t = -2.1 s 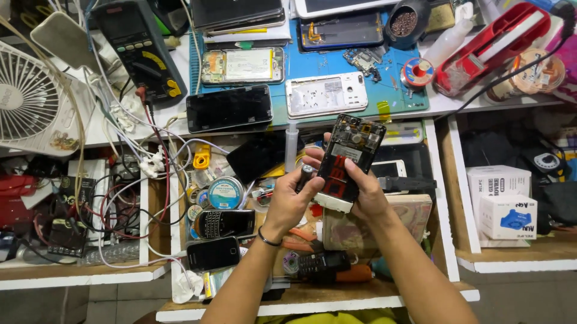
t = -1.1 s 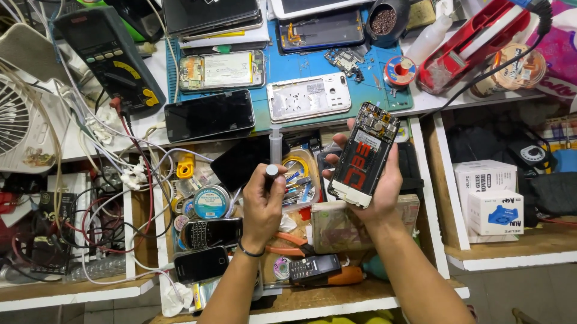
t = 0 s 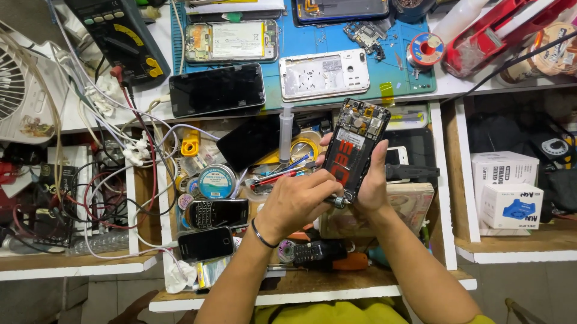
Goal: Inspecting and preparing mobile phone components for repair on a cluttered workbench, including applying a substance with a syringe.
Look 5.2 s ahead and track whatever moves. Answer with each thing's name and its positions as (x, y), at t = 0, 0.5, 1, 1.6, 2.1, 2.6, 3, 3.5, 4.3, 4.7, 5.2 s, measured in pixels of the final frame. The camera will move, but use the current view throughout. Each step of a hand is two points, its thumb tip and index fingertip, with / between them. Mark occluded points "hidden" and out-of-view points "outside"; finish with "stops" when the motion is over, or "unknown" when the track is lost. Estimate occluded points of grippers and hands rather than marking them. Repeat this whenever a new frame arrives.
opened smartphone with red-lettered black battery: (353, 149) (363, 147) (365, 147) (393, 134) (403, 132) (410, 132) (377, 135) (353, 149) (349, 153) stops
precision screwdriver with silver cap: (335, 201) (320, 212) (320, 237) (271, 162) (345, 63) (306, 54) (269, 141) (280, 151) (291, 168) stops
small white phone speaker cover: (339, 193) (328, 201) (338, 187) (300, 126) (322, 85) (339, 51) stops
left hand: (334, 197)/(336, 192) (317, 195)/(332, 201) (333, 208)/(344, 206) (296, 145)/(295, 137) (339, 59)/(350, 58) (298, 41)/(310, 2) (284, 146)/(282, 134) (292, 153)/(291, 141) (318, 162)/(316, 173) stops
right hand: (394, 141)/(327, 138) (404, 131)/(337, 127) (407, 129)/(337, 132) (430, 130)/(390, 105) (442, 128)/(405, 101) (453, 128)/(396, 109) (416, 128)/(365, 113) (384, 131)/(330, 130) (393, 137)/(328, 138) (395, 141)/(330, 142) (395, 143)/(330, 147)

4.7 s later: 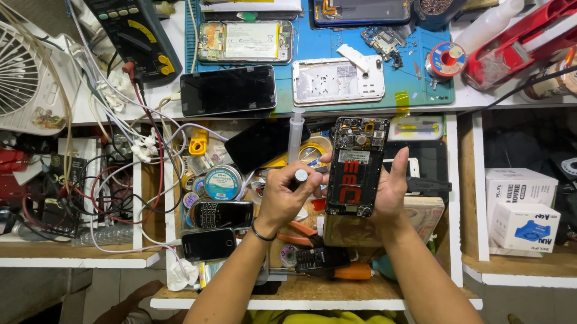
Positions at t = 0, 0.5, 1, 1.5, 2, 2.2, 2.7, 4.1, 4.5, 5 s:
opened smartphone with red-lettered black battery: (357, 167) (356, 167) (356, 165) (367, 156) (384, 147) (385, 147) (375, 152) (343, 179) stops
precision screwdriver with silver cap: (298, 178) (300, 178) (300, 177) (309, 171) (322, 170) hidden hidden hidden hidden hidden
translucent plastic syringe: (295, 136) (295, 136) (295, 136) (295, 136) (295, 136) (299, 138) (312, 160) stops
left hand: (328, 173)/(324, 186) (326, 173)/(322, 186) (327, 173)/(324, 186) (317, 174)/(323, 170) (318, 176)/(323, 163) (317, 179)/(321, 166) (360, 203)/(357, 189) (334, 192)/(316, 153) (333, 191)/(306, 141) (333, 190)/(310, 141)
right hand: (407, 157)/(339, 153) (407, 159)/(339, 158) (410, 157)/(336, 156) (420, 146)/(344, 138) (419, 137)/(373, 122) (421, 138)/(378, 119) (403, 152)/(362, 130) (369, 158)/(323, 156) (383, 151)/(319, 162) (388, 152)/(324, 166)

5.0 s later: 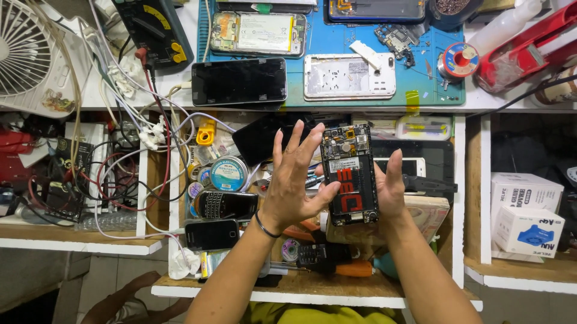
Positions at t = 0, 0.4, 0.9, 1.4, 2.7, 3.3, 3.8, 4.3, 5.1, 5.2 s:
opened smartphone with red-lettered black battery: (349, 174) (357, 166) (372, 154) (367, 166) (356, 162) (405, 135) (424, 137) (433, 139) (424, 139) (424, 139)
left hand: (341, 184)/(321, 134) (342, 183)/(323, 134) (343, 174)/(349, 165) (332, 178)/(343, 170) (326, 164)/(327, 147) (412, 149)/(414, 132) (437, 142)/(438, 133) (453, 145)/(455, 136) (444, 143)/(445, 136) (442, 144)/(442, 138)
right hand: (399, 148)/(333, 159) (394, 145)/(342, 144) (409, 142)/(361, 129) (390, 147)/(379, 133) (371, 145)/(365, 128) (403, 150)/(401, 137) (419, 143)/(409, 130) (427, 143)/(423, 131) (434, 159)/(434, 148) (439, 158)/(438, 147)

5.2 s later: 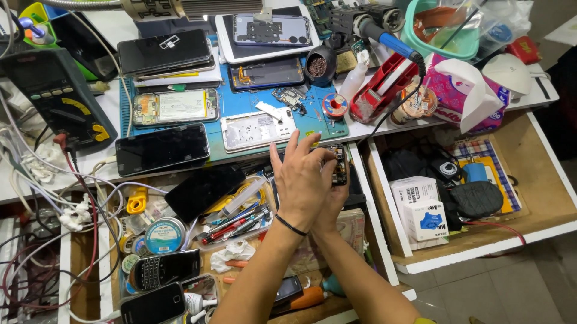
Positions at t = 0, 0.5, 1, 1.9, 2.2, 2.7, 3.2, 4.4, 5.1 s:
opened smartphone with red-lettered black battery: (328, 165) (330, 165) (332, 165) (321, 164) (322, 163) (313, 162) (285, 184) (277, 177) (273, 169)
left hand: (332, 164)/(330, 159) (333, 163)/(331, 159) (333, 164)/(332, 160) (329, 159)/(325, 143) (329, 159)/(324, 144) (326, 163)/(310, 127) (251, 204)/(261, 196) (250, 204)/(252, 191) (246, 202)/(248, 187)
right hand: (349, 178)/(346, 170) (360, 178)/(359, 170) (354, 164)/(354, 152) (328, 177)/(328, 166) (329, 174)/(329, 162) (322, 177)/(322, 168) (305, 165)/(316, 168) (275, 187)/(268, 189) (275, 190)/(264, 189)

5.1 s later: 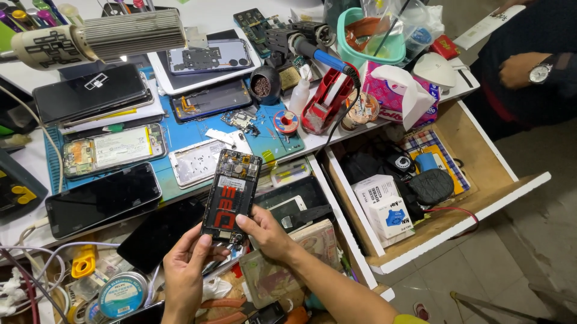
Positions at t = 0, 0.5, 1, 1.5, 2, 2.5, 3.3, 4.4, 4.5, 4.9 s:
opened smartphone with red-lettered black battery: (232, 196) (229, 196) (230, 198) (229, 197) (236, 188) (233, 191) (255, 208) (252, 205) stops
left hand: (207, 237)/(209, 219) (215, 240)/(203, 218) (211, 238)/(206, 220) (204, 236)/(204, 220) (205, 231)/(210, 213) (206, 236)/(210, 218) (218, 238)/(226, 224) (211, 235)/(219, 218) stops
right hand: (236, 219)/(225, 219) (236, 221)/(227, 222) (235, 222)/(225, 223) (235, 219)/(223, 221) (242, 211)/(235, 216) (236, 210)/(229, 219) (273, 189)/(267, 192) (272, 204)/(264, 192) (271, 208)/(264, 192) (277, 207)/(271, 191)

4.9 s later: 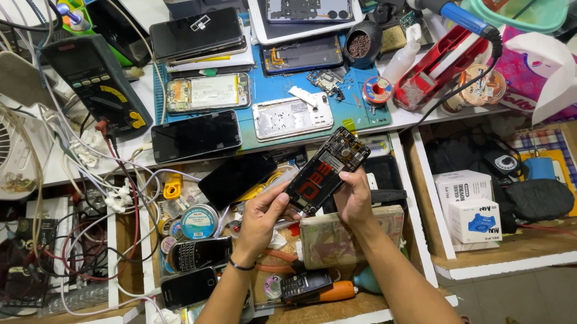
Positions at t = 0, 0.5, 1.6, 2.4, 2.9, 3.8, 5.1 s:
opened smartphone with red-lettered black battery: (325, 171) (326, 172) (330, 178) (333, 181) (333, 182) (332, 182) (343, 162)
left hand: (285, 196)/(293, 180) (287, 196)/(295, 182) (291, 200)/(302, 190) (294, 202)/(306, 196) (293, 202)/(300, 194) (292, 196)/(291, 196) (136, 223)/(153, 201)
right hand: (343, 180)/(340, 162) (342, 181)/(339, 162) (329, 181)/(314, 149) (368, 162)/(314, 150) (368, 163)/(313, 151) (365, 165)/(312, 155) (345, 160)/(335, 137)

